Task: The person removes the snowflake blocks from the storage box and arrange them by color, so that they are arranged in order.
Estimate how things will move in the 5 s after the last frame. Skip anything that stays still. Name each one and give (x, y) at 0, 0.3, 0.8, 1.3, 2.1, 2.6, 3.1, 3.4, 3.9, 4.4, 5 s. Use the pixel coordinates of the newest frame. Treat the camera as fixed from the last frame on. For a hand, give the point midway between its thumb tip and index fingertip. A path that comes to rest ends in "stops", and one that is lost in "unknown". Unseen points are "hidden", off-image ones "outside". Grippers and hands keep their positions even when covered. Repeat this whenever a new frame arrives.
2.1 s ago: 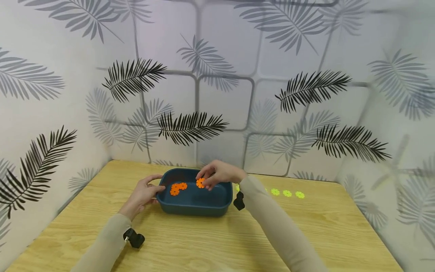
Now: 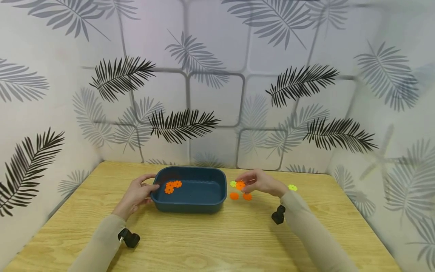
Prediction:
orange snowflake block: (241, 185) (248, 188) (256, 195) (260, 196) stops
right hand: (238, 182) (246, 184) (253, 190) (255, 193) (255, 193) (255, 187) (245, 180) (234, 178) (214, 177) (195, 180) (180, 173)

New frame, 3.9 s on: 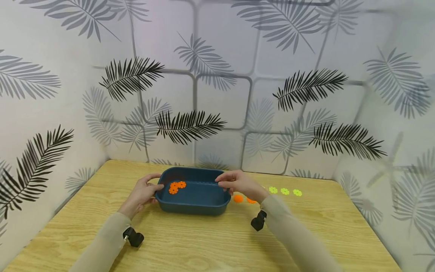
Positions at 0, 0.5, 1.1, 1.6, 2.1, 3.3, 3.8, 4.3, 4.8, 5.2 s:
orange snowflake block: (181, 184) (181, 184) (181, 184) (181, 184) (179, 189) (184, 188) (186, 183) (188, 180) (199, 177) (209, 180)
right hand: (219, 179) (200, 181) (185, 173) (186, 178) (184, 183) (186, 182) (188, 179) (190, 178) (201, 176) (210, 178)

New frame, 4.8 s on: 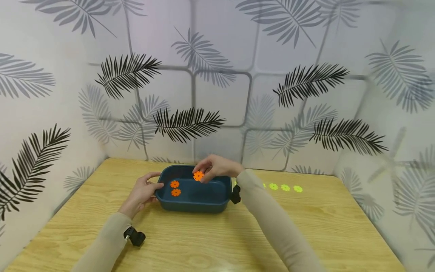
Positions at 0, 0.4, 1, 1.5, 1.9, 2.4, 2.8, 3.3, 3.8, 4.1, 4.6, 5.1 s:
orange snowflake block: (198, 175) (208, 178) (222, 181) (229, 184) (238, 187) (248, 187) (257, 190) (270, 195) (277, 198) stops
right hand: (200, 174) (209, 176) (221, 179) (228, 181) (236, 184) (247, 183) (254, 186) (266, 191) (272, 194) stops

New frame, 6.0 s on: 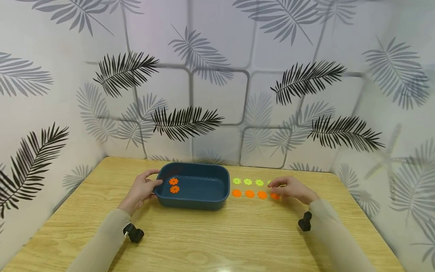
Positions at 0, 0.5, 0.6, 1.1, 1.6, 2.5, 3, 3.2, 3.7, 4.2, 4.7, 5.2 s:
right hand: (266, 184) (252, 179) (249, 180) (233, 180) (217, 176) (189, 180) (180, 182) (179, 184) (182, 186) (186, 189) (185, 189) (183, 185)

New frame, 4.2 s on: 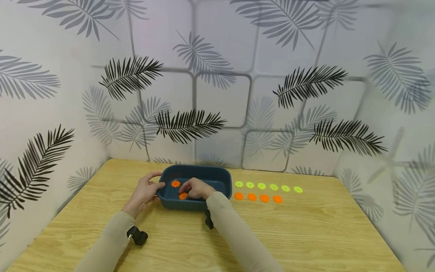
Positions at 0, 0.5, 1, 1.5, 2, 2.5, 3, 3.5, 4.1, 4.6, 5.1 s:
orange snowflake block: (184, 196) (185, 193) (183, 191) (188, 189) (199, 186) (206, 184) (213, 183) (228, 182) (250, 184) (261, 188) (272, 190)
right hand: (188, 191) (187, 191) (185, 187) (190, 185) (200, 183) (207, 182) (214, 179) (227, 178) (246, 180) (257, 185) (268, 186)

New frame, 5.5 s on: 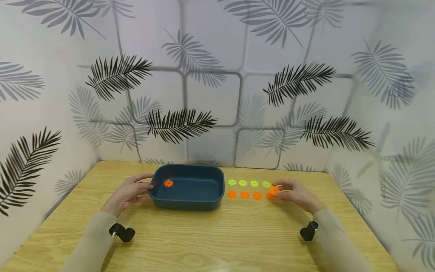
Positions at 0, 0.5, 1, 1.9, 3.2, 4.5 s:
orange snowflake block: (274, 190) (281, 194) (284, 196) stops
right hand: (270, 185) (276, 188) (278, 190) (277, 190) (256, 178) (211, 168)

